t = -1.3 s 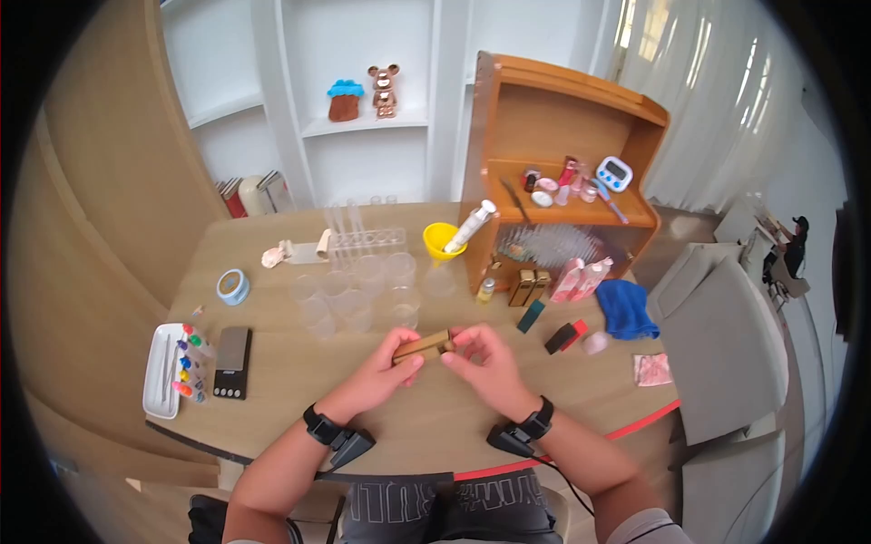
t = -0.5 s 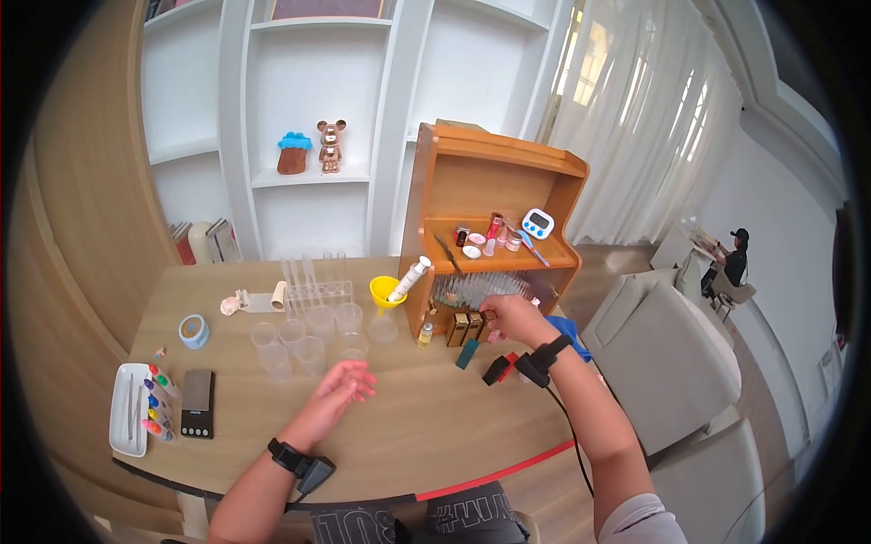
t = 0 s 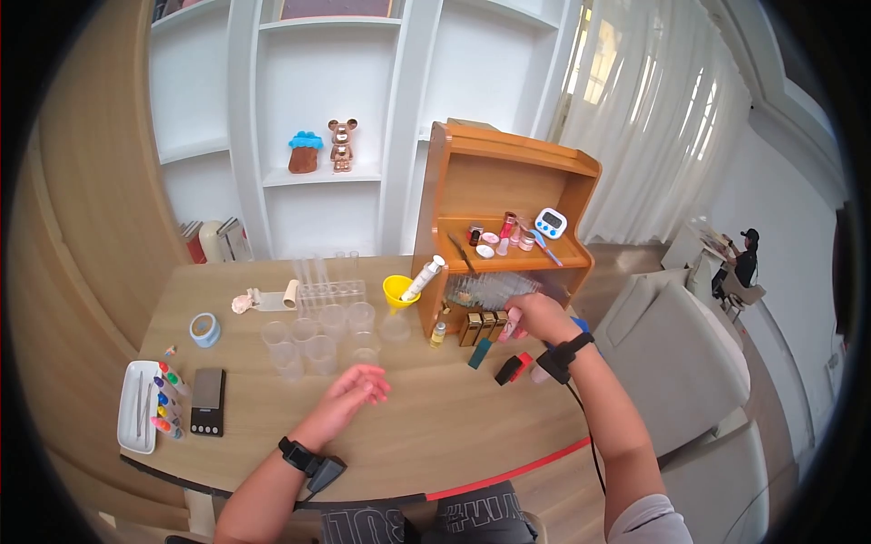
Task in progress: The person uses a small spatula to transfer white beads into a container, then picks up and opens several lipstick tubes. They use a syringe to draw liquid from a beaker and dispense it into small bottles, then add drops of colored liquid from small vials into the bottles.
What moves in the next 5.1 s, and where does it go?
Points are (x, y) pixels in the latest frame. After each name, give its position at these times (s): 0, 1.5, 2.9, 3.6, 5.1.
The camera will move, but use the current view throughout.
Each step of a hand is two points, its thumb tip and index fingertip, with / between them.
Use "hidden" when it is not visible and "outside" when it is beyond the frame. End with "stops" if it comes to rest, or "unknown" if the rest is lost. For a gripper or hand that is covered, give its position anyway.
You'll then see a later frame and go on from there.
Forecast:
pink patterned lipstick box: (512, 322) (380, 391) (382, 405) (385, 401) (536, 322)
teal lipstick tube: (479, 354) (448, 365) hidden hidden hidden
left hand: (370, 385)/(383, 373) (369, 383)/(386, 379) (379, 391)/(393, 388) (384, 392)/(395, 379) (371, 384)/(380, 365)
right hand: (519, 319)/(511, 312) (451, 358)/(453, 343) (404, 396)/(397, 379) (407, 384)/(403, 376) (557, 323)/(552, 309)

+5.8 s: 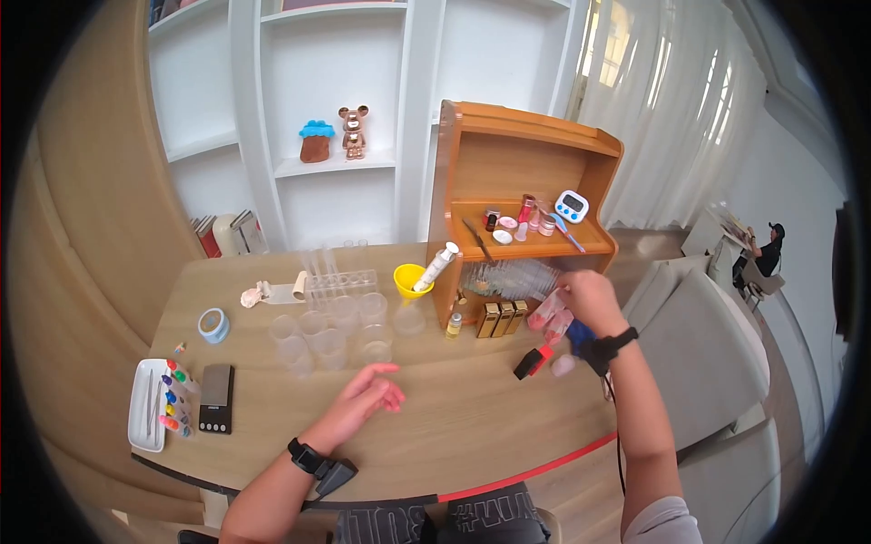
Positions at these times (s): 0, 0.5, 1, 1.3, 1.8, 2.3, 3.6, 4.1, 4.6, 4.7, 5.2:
pink patterned lipstick box: (547, 309) (429, 409) (414, 383) (408, 377) (403, 379) (400, 378) (413, 386) (410, 385) (405, 382) (404, 380) (428, 378)
black lipstick tube: (528, 363) (528, 363) (526, 364) (487, 350) (445, 359) (442, 362) hidden hidden hidden hidden hidden
left hand: (384, 383)/(397, 370) (412, 426)/(427, 409) (401, 400)/(411, 398) (390, 387)/(405, 387) (386, 383)/(398, 385) (383, 378)/(396, 387) (393, 385)/(407, 383) (404, 395)/(411, 378) (404, 395)/(406, 370) stops
right hand: (565, 293)/(562, 287) (445, 396)/(446, 397) (539, 372)/(529, 349) (506, 354)/(504, 332) (460, 364)/(461, 338) (457, 368)/(464, 347) (437, 383)/(434, 372) (438, 378)/(439, 376) (429, 396)/(428, 373) (427, 397)/(426, 372) (444, 386)/(441, 359)

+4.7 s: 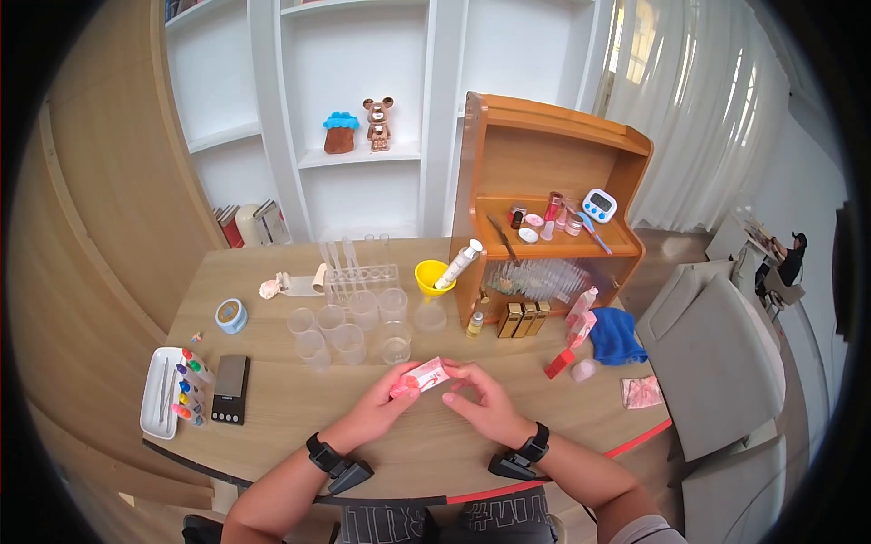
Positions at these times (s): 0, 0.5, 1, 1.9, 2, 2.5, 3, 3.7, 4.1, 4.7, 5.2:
pink patterned lipstick box: (581, 330) (581, 330) (581, 330) (564, 319) (559, 316) stops
pink patterned lipstick box: (421, 379) (445, 379) (565, 308) (550, 316) stops
red lipstick tube: (559, 363) (559, 363) (559, 363) (559, 363) (559, 363) (556, 366) (431, 385) (428, 384) (532, 332) (577, 332) (578, 329)
right hand: (443, 398)/(444, 372) (462, 388)/(460, 359) (576, 301)/(570, 296) (575, 318)/(571, 303) (571, 317)/(566, 302) (565, 356)/(572, 344) (442, 384)/(441, 372) (436, 389)/(433, 362) (533, 319)/(537, 303) (580, 303)/(592, 289) (561, 318)/(587, 282)

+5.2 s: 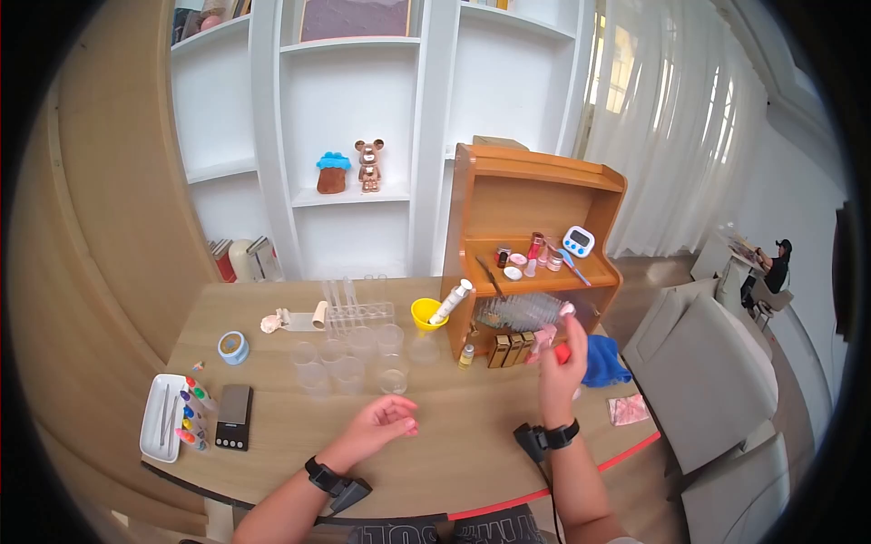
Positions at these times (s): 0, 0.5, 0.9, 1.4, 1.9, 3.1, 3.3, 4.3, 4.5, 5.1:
pink patterned lipstick box: (561, 324) (419, 419) (404, 447) (402, 447) (403, 459) (397, 449) (398, 440) (415, 425) (409, 429) (406, 434)
red lipstick tube: (561, 354) (474, 419) (448, 431) (459, 410) (442, 420) (418, 427) (410, 416) hidden hidden hidden
left hand: (410, 422)/(414, 407) (419, 427)/(412, 389) (418, 430)/(417, 399) (420, 442)/(420, 401) (424, 451)/(433, 412) (411, 437)/(420, 398) (407, 425)/(412, 390) (412, 423)/(422, 420) (410, 422)/(424, 413) (416, 429)/(421, 417)
right hand: (544, 345)/(567, 312) (454, 421)/(439, 392) (427, 420)/(419, 407) (455, 396)/(447, 380) (445, 419)/(437, 397) (430, 437)/(424, 410) (424, 443)/(418, 411) (427, 431)/(424, 412) (433, 424)/(428, 413) (431, 418)/(426, 413)

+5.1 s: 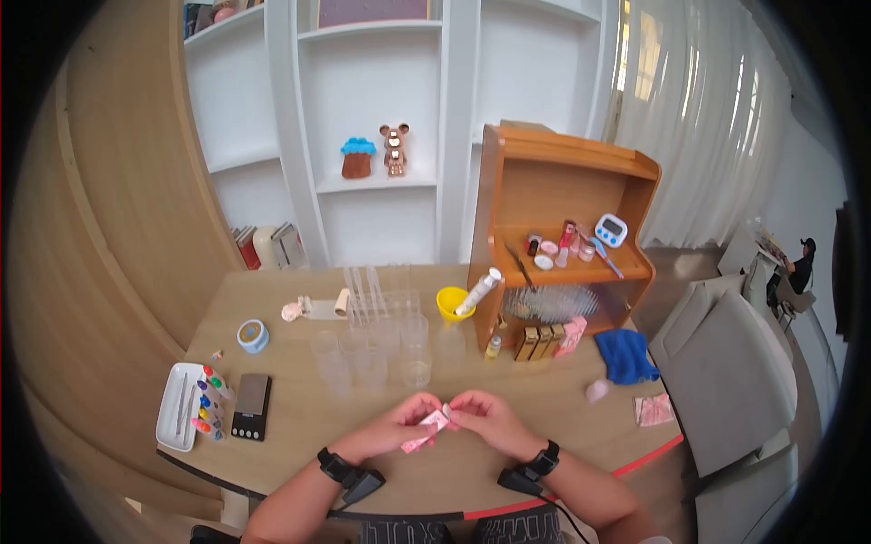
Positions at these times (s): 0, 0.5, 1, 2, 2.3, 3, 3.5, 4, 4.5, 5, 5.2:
pink patterned lipstick box: (426, 430) (428, 418) (571, 369) (582, 333) stops
left hand: (437, 425)/(443, 412) (440, 427)/(441, 395) (442, 428)/(445, 403) (442, 428)/(445, 415) (438, 428)/(439, 415) (441, 418)/(409, 428) (446, 427)/(410, 431) (427, 438)/(400, 461) (248, 453)/(245, 458) (224, 435)/(190, 418) (225, 437)/(190, 421)
right hand: (453, 414)/(448, 408) (447, 424)/(445, 404) (586, 371)/(578, 350) (587, 330)/(584, 321) (618, 325)/(616, 316) (541, 431)/(552, 438) stops

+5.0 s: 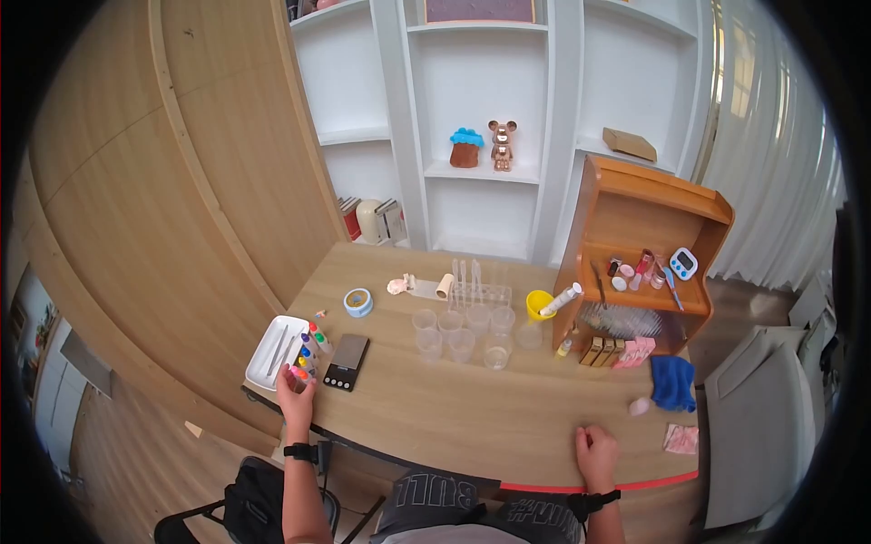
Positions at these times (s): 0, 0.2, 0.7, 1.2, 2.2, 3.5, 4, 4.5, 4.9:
orange-capped dropper vial: (305, 377) (307, 376) (304, 385) (294, 391) (306, 384) stops
left hand: (314, 381)/(285, 363) (315, 383)/(285, 366) (318, 387)/(298, 375) (307, 385)/(301, 375) (313, 387)/(275, 367) (296, 374)/(292, 371) (296, 385)/(291, 387) (296, 388)/(289, 384) (298, 393)/(289, 390)

